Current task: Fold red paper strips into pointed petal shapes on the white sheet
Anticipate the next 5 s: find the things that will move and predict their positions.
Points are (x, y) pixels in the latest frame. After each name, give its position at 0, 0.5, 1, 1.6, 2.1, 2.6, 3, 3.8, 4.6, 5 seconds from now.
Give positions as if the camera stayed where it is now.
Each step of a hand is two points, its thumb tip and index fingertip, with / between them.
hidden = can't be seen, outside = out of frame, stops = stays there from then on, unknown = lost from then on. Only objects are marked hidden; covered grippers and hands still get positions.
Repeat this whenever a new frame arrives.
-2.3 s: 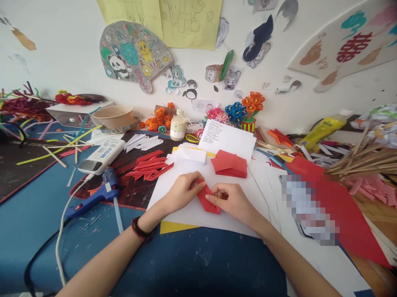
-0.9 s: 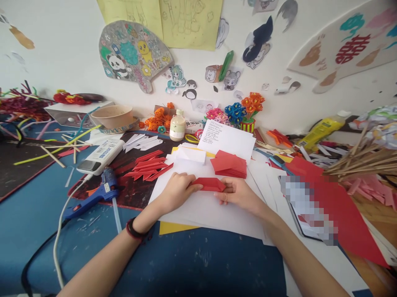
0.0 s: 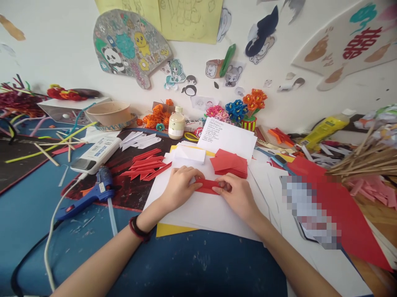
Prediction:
left hand: (200, 183)/(203, 180) (200, 181)/(198, 182) (196, 178)/(197, 183) (196, 180)/(197, 185) (201, 185)/(204, 185) (201, 189)/(200, 190) (202, 189)/(201, 190) (202, 188)/(202, 186) (195, 187)/(201, 186) (191, 185)/(197, 185)
right hand: (215, 186)/(215, 184) (214, 186)/(211, 182) (216, 183)/(219, 190) (220, 183)/(216, 190) (219, 184)/(215, 189) (215, 187)/(212, 190) (215, 188)/(216, 196) (219, 189)/(214, 197) (223, 191)/(216, 200) (231, 195)/(219, 201)

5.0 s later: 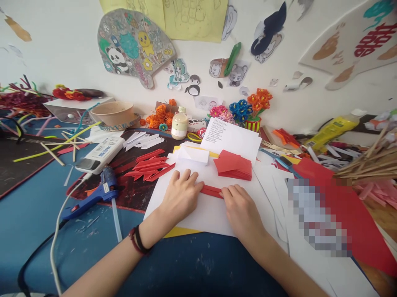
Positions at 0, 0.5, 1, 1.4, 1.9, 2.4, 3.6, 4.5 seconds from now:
left hand: (195, 187)/(200, 187) (207, 186)/(203, 185) (204, 192)/(202, 191) (204, 190)/(198, 195) (201, 193)/(198, 196) (207, 193)/(203, 202) (194, 183)/(194, 195) (223, 170)/(226, 171)
right hand: (235, 198)/(223, 203) (220, 191)/(220, 192) (218, 194)/(220, 196) (222, 196)/(216, 199) (218, 195)/(215, 197) (215, 194)/(216, 201) (217, 194)/(220, 204) (233, 191)/(245, 202)

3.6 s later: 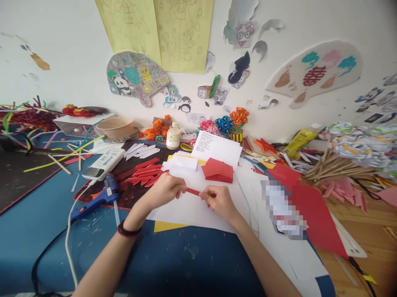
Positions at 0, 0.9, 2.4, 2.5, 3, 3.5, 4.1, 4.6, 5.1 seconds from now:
red paper strip: (216, 168) (219, 169) (200, 194) (203, 195) (203, 195) (198, 191) (203, 191) stops
left hand: (183, 184)/(183, 194) (208, 174)/(210, 174) (190, 189)/(192, 187) (190, 193)/(196, 191) (189, 195)/(196, 189) (190, 185)/(186, 193) (187, 188)/(194, 190) (194, 193)/(193, 194) (191, 192)/(197, 188)
right hand: (201, 193)/(204, 201) (215, 191)/(224, 199) (207, 188)/(209, 194) (207, 190)/(209, 195) (204, 194)/(206, 194) (207, 189)/(210, 196) (217, 192)/(208, 190) (206, 194)/(203, 194) (206, 187)/(208, 195)

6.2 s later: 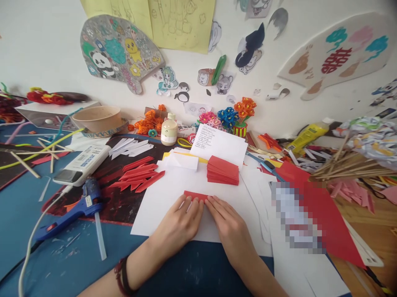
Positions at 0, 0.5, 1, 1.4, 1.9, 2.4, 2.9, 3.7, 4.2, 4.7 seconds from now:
left hand: (194, 213)/(204, 202) (195, 210)/(203, 201) (197, 200)/(203, 198) (198, 193)/(201, 193) (198, 193)/(200, 196) (198, 192)/(196, 190) (195, 190)/(191, 188) (202, 195)/(197, 183) (187, 187)/(187, 179) (198, 197)/(197, 192)
right hand: (220, 212)/(208, 201) (218, 211)/(208, 202) (215, 203)/(207, 198) (209, 198)/(208, 195) (207, 197)/(209, 194) (209, 198)/(209, 194) (210, 199)/(209, 194) (205, 195)/(210, 195) (215, 200)/(215, 196) (208, 200)/(210, 194)

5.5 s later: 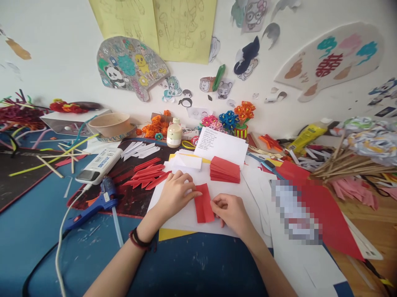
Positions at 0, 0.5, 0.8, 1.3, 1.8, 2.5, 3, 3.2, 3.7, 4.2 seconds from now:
left hand: (199, 192)/(193, 192) (202, 186)/(197, 191) (196, 190)/(196, 190) (199, 187)/(200, 188) (197, 190)/(204, 188) (201, 194)/(199, 197) (202, 196)/(197, 202) (202, 196)/(197, 203) (201, 196)/(198, 202) (197, 194)/(197, 196)
right hand: (211, 203)/(213, 208) (207, 205)/(206, 202) (207, 201)/(204, 190) (209, 198)/(205, 187) stops

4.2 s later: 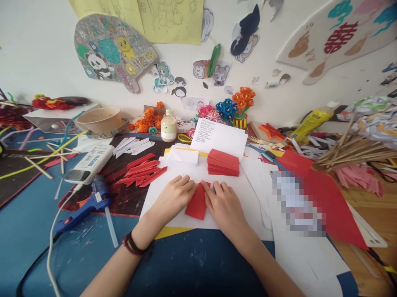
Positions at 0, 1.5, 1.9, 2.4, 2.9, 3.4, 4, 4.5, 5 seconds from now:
red paper strip: (197, 202) (198, 202) (198, 201) (209, 207) (206, 205) stops
left hand: (193, 190)/(193, 192) (194, 189)/(196, 187) (188, 187)/(192, 188) (196, 196)/(202, 194) (197, 192)/(198, 190) (198, 194)/(201, 190) (202, 193)/(201, 196) stops
right hand: (207, 193)/(202, 181) (209, 193)/(202, 182) (210, 190)/(208, 179) (211, 187)/(214, 192) (206, 188)/(208, 195) (209, 187)/(213, 192) (211, 186)/(215, 192) (214, 189)/(205, 181) (222, 196)/(206, 183)

